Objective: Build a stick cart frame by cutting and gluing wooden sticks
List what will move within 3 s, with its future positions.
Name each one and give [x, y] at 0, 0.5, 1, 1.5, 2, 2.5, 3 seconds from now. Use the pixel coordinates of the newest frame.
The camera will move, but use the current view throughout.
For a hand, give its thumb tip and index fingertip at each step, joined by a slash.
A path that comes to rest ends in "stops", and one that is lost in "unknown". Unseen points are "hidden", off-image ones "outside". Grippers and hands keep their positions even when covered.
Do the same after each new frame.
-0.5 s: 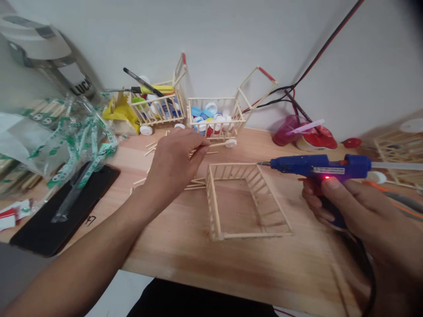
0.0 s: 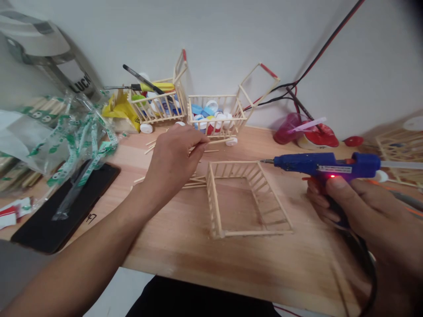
blue hot glue gun: [329, 169] [330, 170] [335, 168] [355, 158] [326, 160] [297, 162] [265, 153]
thin wooden stick: [217, 141] [217, 142] [217, 141] [214, 140] [211, 138] [209, 138] [201, 140]
left hand: [207, 144]/[209, 149] [206, 144]/[208, 150] [204, 144]/[206, 149] [201, 144]/[204, 147] [197, 142]/[201, 146] [195, 139]/[199, 146] [185, 141]/[188, 149]
right hand: [322, 179]/[325, 212] [321, 182]/[326, 214] [329, 174]/[320, 199] [375, 158]/[336, 178] unknown

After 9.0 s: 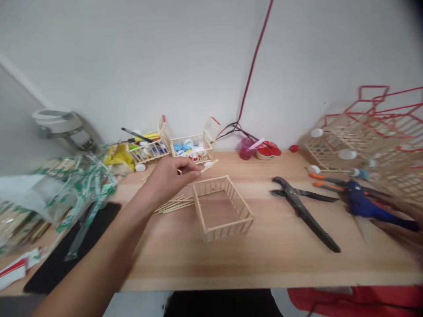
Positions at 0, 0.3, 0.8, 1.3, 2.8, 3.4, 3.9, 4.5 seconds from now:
blue hot glue gun: [362, 202] [347, 197] [347, 197] [347, 197] hidden hidden hidden hidden
thin wooden stick: [206, 167] [215, 171] [217, 171] [218, 171] [208, 180] stops
left hand: [200, 173]/[198, 178] [204, 174]/[205, 180] [204, 173]/[205, 178] [208, 169]/[207, 175] [189, 182]/[191, 181] stops

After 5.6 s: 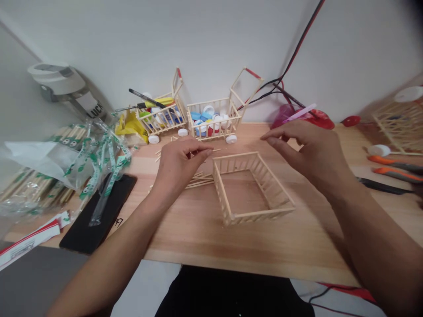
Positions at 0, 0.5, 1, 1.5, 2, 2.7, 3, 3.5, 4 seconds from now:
thin wooden stick: [236, 156] [247, 153] [250, 153] [250, 152] [239, 156] [227, 158] [227, 158] [227, 159] [241, 156]
left hand: [211, 151]/[215, 151] [240, 151]/[241, 153] [241, 154]/[241, 160] [238, 152]/[239, 160] [221, 130]/[227, 136] [212, 159]/[218, 158] [214, 160]/[219, 162] [215, 161]/[218, 163] [230, 151]/[231, 154]
right hand: [269, 138]/[264, 141] [271, 156]/[276, 171] [265, 170]/[265, 177] [264, 170]/[273, 180] unknown

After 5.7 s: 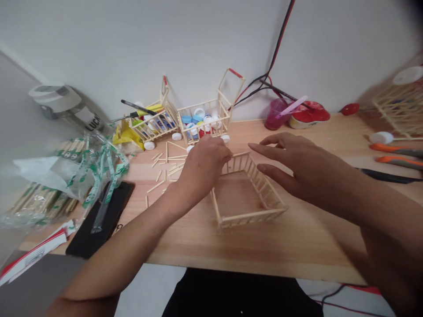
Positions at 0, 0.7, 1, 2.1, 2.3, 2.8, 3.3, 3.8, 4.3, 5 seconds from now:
thin wooden stick: hidden [236, 155] [228, 157] [225, 159] [224, 159] [224, 159] [225, 159] [222, 160] [223, 158] [213, 161]
right hand: [261, 164]/[250, 147] [250, 169]/[241, 155] [249, 172]/[242, 155] [247, 176]/[242, 156] [248, 176]/[242, 155] [249, 175]/[241, 156] [249, 174]/[243, 154] [244, 173]/[234, 155] [249, 167]/[235, 150] [225, 180]/[217, 160]

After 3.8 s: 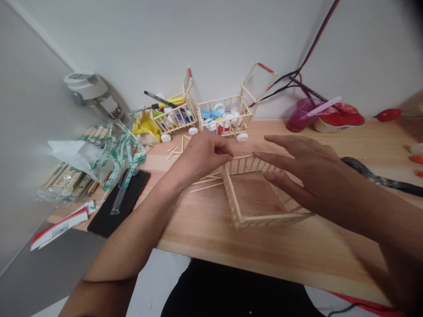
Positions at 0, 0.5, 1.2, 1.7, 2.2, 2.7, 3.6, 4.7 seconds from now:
thin wooden stick: [243, 157] [245, 154] [233, 157] [240, 156] [240, 156] [240, 156] [255, 150] [263, 150]
wooden stick basket frame: [262, 192] [262, 192] [262, 192] [262, 192] [262, 192] [262, 192] [268, 178] [288, 169]
left hand: [228, 156]/[232, 159] [226, 156]/[227, 157] [226, 154]/[224, 157] [175, 100]/[186, 98] [172, 147]/[183, 141] [200, 186]/[216, 179] [251, 133]/[264, 147] [297, 108]/[301, 132]
right hand: [267, 172]/[255, 153] [273, 166]/[258, 147] [246, 177]/[236, 157] [245, 176]/[233, 158] [260, 163]/[247, 143] [298, 177]/[277, 173] [313, 234]/[293, 199] [282, 237]/[286, 192]

